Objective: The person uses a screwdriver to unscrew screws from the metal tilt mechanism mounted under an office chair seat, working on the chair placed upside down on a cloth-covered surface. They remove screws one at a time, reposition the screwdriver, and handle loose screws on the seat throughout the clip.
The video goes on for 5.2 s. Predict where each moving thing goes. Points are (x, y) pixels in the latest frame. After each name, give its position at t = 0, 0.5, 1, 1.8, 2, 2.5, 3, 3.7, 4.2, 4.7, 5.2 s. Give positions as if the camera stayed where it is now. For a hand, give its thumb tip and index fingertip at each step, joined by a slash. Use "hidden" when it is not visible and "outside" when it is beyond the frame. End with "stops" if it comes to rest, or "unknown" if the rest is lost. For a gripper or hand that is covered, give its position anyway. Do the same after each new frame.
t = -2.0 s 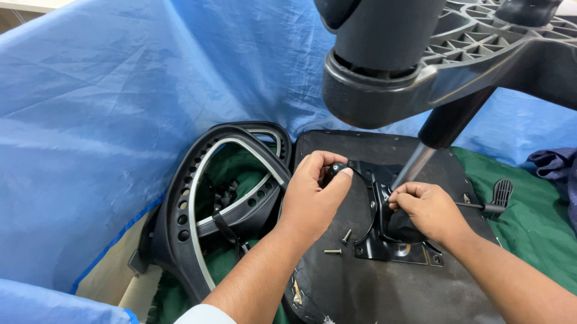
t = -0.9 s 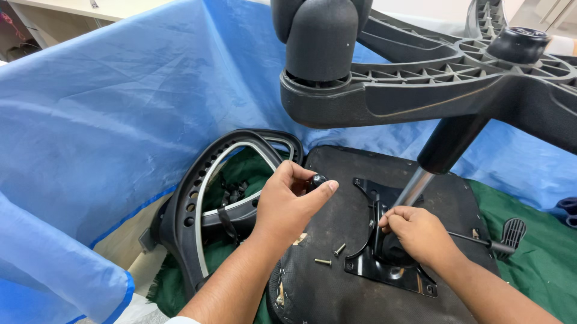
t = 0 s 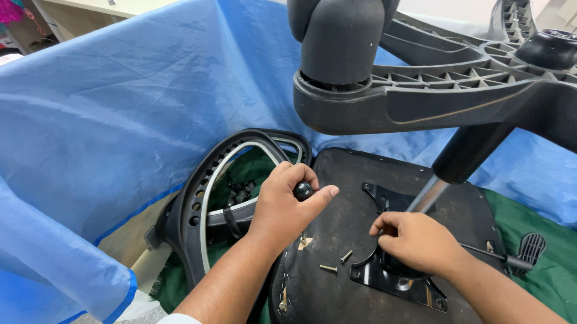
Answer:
black-handled screwdriver: (303, 194) (301, 195) (308, 199) (300, 196) (300, 198) (307, 206) (306, 208) (310, 189) (309, 200) (306, 194) (312, 197)
left hand: (334, 193)/(310, 191) (310, 167)/(314, 177) (323, 186)/(317, 176) (331, 186)/(327, 190) (330, 180)/(327, 189) (313, 190)/(317, 190) (328, 195)/(306, 194) (333, 178)/(340, 181) (315, 177)/(328, 179) (330, 187)/(309, 186) (308, 170)/(329, 179)
right hand: (378, 241)/(375, 236) (384, 251)/(377, 245) (393, 233)/(386, 230) stops

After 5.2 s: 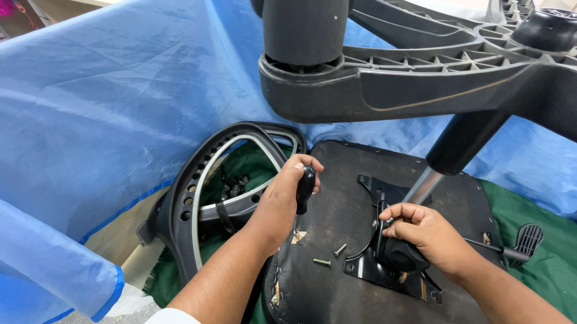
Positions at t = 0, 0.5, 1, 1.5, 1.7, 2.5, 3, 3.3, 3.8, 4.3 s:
black-handled screwdriver: (304, 192) (302, 194) (295, 188) (300, 188) (304, 185) (328, 217) (361, 213) (373, 215) (381, 216) (365, 212)
left hand: (300, 164)/(322, 173) (319, 180)/(299, 176) (327, 184)/(309, 192) (333, 183)/(328, 180) (319, 195)/(318, 166) (331, 235)/(325, 209) (290, 241)/(307, 236) (303, 236)/(300, 234) (312, 238)/(300, 228) (301, 231)/(295, 232)
right hand: (388, 226)/(381, 223) (388, 226)/(382, 223) (389, 225)/(382, 221) (388, 224)/(381, 222) (387, 224)/(384, 229) (329, 228)/(333, 201) (374, 211)/(376, 191) (386, 211)/(388, 194) (395, 213)/(393, 195) (372, 211)/(372, 188)

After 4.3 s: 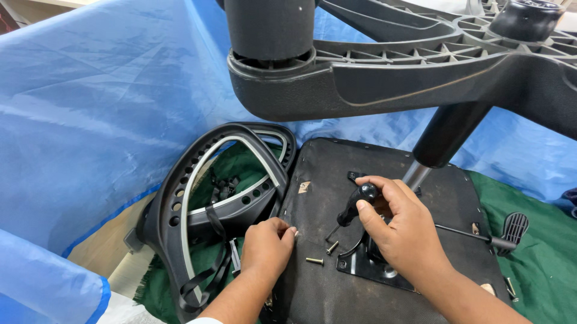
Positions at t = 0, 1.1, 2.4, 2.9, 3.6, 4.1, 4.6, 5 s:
black-handled screwdriver: (353, 208) (321, 205) (319, 201) (310, 201) (305, 212) (305, 206) stops
left hand: (293, 230)/(287, 231) (288, 234)/(290, 230) (288, 235)/(292, 231) (288, 235)/(286, 229) (288, 235)/(287, 233) (301, 259)/(290, 226) stops
right hand: (360, 207)/(359, 184) (330, 206)/(329, 183) (330, 203)/(332, 170) (322, 193)/(317, 170) (307, 216)/(305, 195) (315, 214)/(305, 185) (319, 209)/(311, 184) (304, 219)/(303, 191)

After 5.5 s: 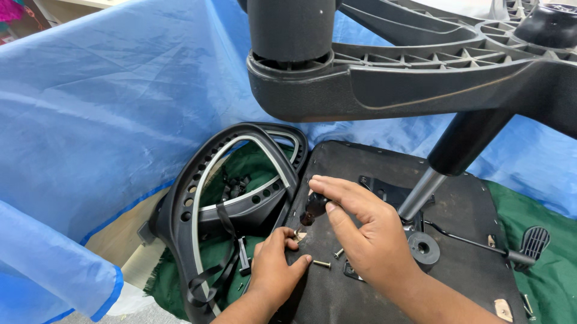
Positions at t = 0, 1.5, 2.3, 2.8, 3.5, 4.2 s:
left hand: (308, 259)/(291, 233) (307, 260)/(292, 239) (304, 249)/(294, 232) (296, 239)/(296, 232) stops
right hand: (331, 206)/(313, 184) (316, 215)/(314, 189) (314, 214)/(315, 194) (323, 211)/(312, 190) (321, 211)/(312, 188) (308, 218)/(307, 194)

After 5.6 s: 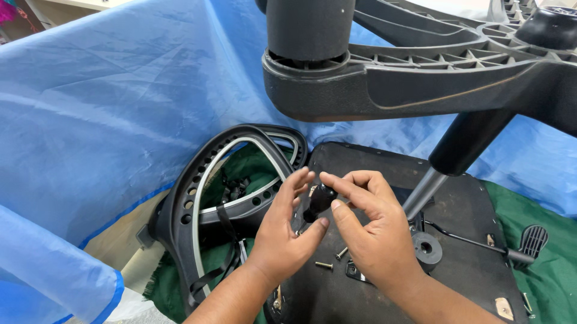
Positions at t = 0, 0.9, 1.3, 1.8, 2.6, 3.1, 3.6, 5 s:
black-handled screwdriver: (317, 202) (314, 196) (315, 193) (307, 179) (299, 183) (321, 187) (312, 173) (321, 197)
left hand: (323, 225)/(304, 172) (339, 191)/(323, 192) (351, 188)/(335, 189) (313, 179)/(319, 171) (324, 171)/(325, 168) (355, 179)/(349, 190) (329, 172)/(335, 177) (334, 212)/(327, 188)
right hand: (336, 206)/(324, 177) (349, 213)/(343, 207) (361, 222)/(352, 211) (361, 217)/(357, 214) (367, 215)/(363, 209) (383, 211)/(380, 204) (375, 225)/(375, 225) (316, 203)/(332, 177)

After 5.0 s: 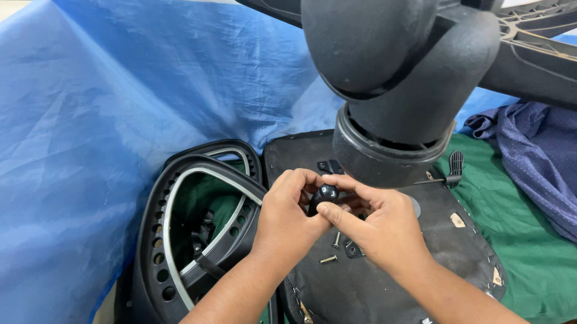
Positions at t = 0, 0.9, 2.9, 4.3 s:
black-handled screwdriver: (322, 200) (318, 211) (314, 209) (318, 213)
left hand: (340, 208)/(321, 189) (143, 309)/(127, 298) outside (300, 250)/(293, 238)
right hand: (323, 209)/(323, 177) (331, 211)/(321, 187) (319, 206)/(310, 183) (333, 210)/(312, 190)

